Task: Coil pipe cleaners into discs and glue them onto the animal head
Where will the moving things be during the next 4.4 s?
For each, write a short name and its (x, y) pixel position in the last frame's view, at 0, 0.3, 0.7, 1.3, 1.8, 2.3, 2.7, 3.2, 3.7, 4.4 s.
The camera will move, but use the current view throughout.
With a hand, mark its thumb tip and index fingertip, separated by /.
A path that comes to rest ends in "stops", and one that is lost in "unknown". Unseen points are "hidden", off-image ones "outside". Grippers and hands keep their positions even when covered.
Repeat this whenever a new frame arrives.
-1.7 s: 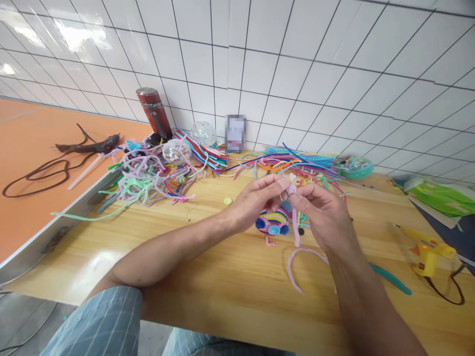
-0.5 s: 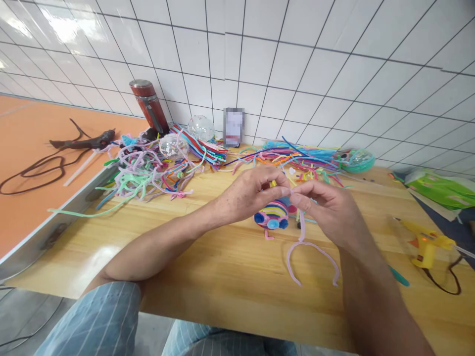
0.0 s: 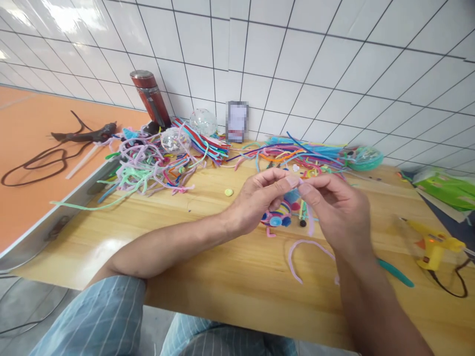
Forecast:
lilac pipe cleaner coil: (295, 181) (295, 193) (296, 186) (295, 184) (288, 182) (291, 190) (286, 181) (294, 187) (295, 185) (299, 185)
left hand: (302, 177)/(293, 187) (297, 192)/(295, 197) (291, 179)/(285, 188) (304, 184)/(293, 189) (296, 179)/(287, 187) (290, 187)/(287, 194) (289, 179)/(283, 187) (291, 183)/(289, 190) (299, 187)/(294, 190) (302, 184)/(295, 190)
right hand: (299, 185)/(299, 194) (295, 193)/(300, 204) (296, 189)/(297, 195) (298, 187)/(299, 198) (288, 187)/(289, 196) (293, 193)/(291, 201) (290, 187)/(288, 196) (296, 188)/(294, 194) stops

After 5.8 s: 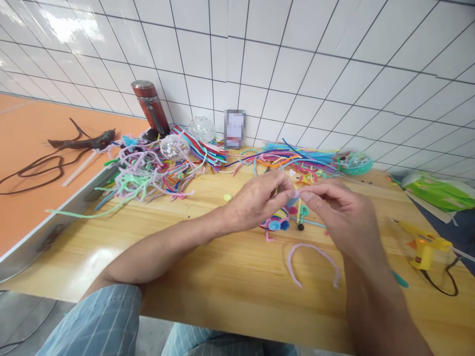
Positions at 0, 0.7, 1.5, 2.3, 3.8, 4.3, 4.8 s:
left hand: (294, 192)/(286, 197) (297, 194)/(287, 198) (294, 187)/(287, 192) (304, 192)/(292, 195) (298, 185)/(285, 192) (298, 193)/(292, 199) (303, 192)/(293, 196)
right hand: (301, 194)/(297, 197) (300, 194)/(297, 197) (296, 191)/(296, 197) (294, 192)/(294, 194) (291, 192)/(294, 190) (299, 196)/(300, 195) (296, 195)/(302, 190)

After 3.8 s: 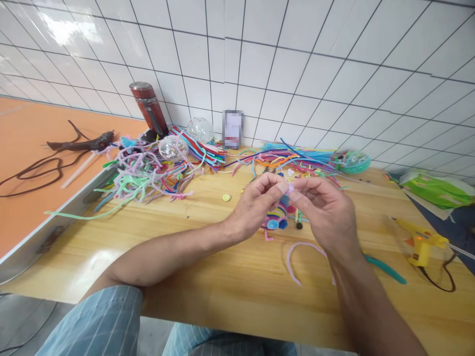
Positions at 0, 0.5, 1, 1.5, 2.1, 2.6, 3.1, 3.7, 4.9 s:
lilac pipe cleaner coil: (289, 187) (295, 193) (295, 191) (293, 190) (291, 187) (290, 189) (288, 201) (291, 194) (286, 207)
left hand: (294, 184)/(283, 191) (295, 192)/(289, 197) (299, 190)/(290, 195) (298, 189)/(288, 196) (295, 184)/(284, 189) (291, 189)/(287, 191) (294, 202)/(287, 206) (295, 195)/(287, 198) (283, 204)/(274, 213)
right hand: (288, 191)/(291, 189) (296, 195)/(297, 193) (293, 194)/(298, 189) (295, 192)/(300, 185) (292, 189)/(294, 189) (293, 191)/(293, 190) (292, 197)/(289, 199) (292, 195)/(292, 195) (293, 204)/(287, 206)

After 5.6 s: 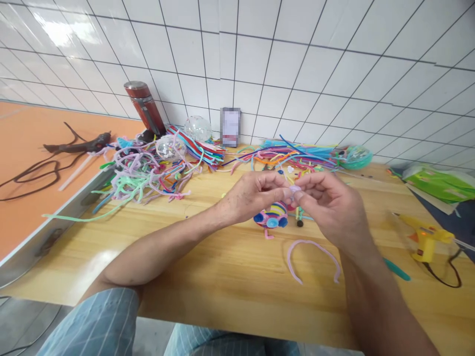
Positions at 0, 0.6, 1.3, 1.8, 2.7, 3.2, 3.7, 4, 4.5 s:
left hand: (301, 194)/(291, 198) (297, 193)/(288, 194) (288, 194)/(282, 194) (289, 196)/(282, 198) (296, 196)/(286, 196) (291, 198)/(284, 197) (300, 200)/(290, 188) (302, 198)/(290, 198) (299, 192)/(285, 197)
right hand: (289, 192)/(296, 188) (289, 191)/(292, 184) (286, 188)/(287, 184) (285, 189)/(287, 187) (288, 188)/(291, 188) (290, 186)/(291, 186) (295, 185)/(296, 184) (295, 186)/(298, 185) (303, 190)/(298, 183)

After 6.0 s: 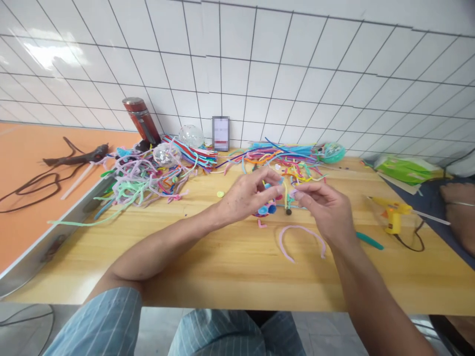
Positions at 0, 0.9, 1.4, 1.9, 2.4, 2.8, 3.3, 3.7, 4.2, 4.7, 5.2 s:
lilac pipe cleaner coil: (294, 194) (268, 202) (261, 200) (261, 200) (262, 201) (262, 201) (265, 202) (245, 222) (242, 226) (246, 226) (241, 228)
left hand: (287, 188)/(280, 185) (239, 209)/(236, 202) (241, 217)/(242, 212) (241, 217)/(243, 213) (241, 218)/(243, 214) (241, 218)/(243, 215) (243, 219)/(242, 219) (247, 222)/(244, 226) (246, 226)/(248, 229) (248, 229)/(256, 223) (242, 220)/(247, 224)
right hand: (292, 193)/(295, 191) (271, 200)/(270, 202) (265, 198)/(265, 198) (269, 201)/(262, 194) (269, 203)/(257, 196) (268, 205)/(259, 196) (270, 205)/(263, 197) (255, 224)/(243, 217) (250, 227)/(244, 228) (252, 227)/(249, 227) (256, 228)/(253, 228)

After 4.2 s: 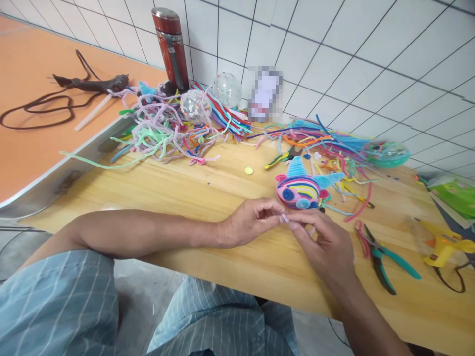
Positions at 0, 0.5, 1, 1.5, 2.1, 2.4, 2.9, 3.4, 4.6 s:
lilac pipe cleaner coil: (285, 218) (287, 218) (276, 217) (275, 218) (290, 225) (291, 229) (287, 233) (283, 231) (284, 236)
left hand: (290, 219)/(286, 221) (289, 223)/(295, 217) (281, 209)/(282, 214) (278, 212)/(277, 218) (292, 229)/(285, 233) (292, 232)/(288, 235) (292, 229)/(281, 233) (292, 232)/(277, 237) (289, 238)/(285, 243)
right hand: (292, 221)/(285, 221) (290, 221)/(288, 220) (291, 221)/(287, 220) (277, 221)/(275, 230) (292, 226)/(290, 222) (292, 228)/(293, 228) (290, 232)/(288, 231) (284, 235)/(284, 236) (288, 234)/(284, 234)

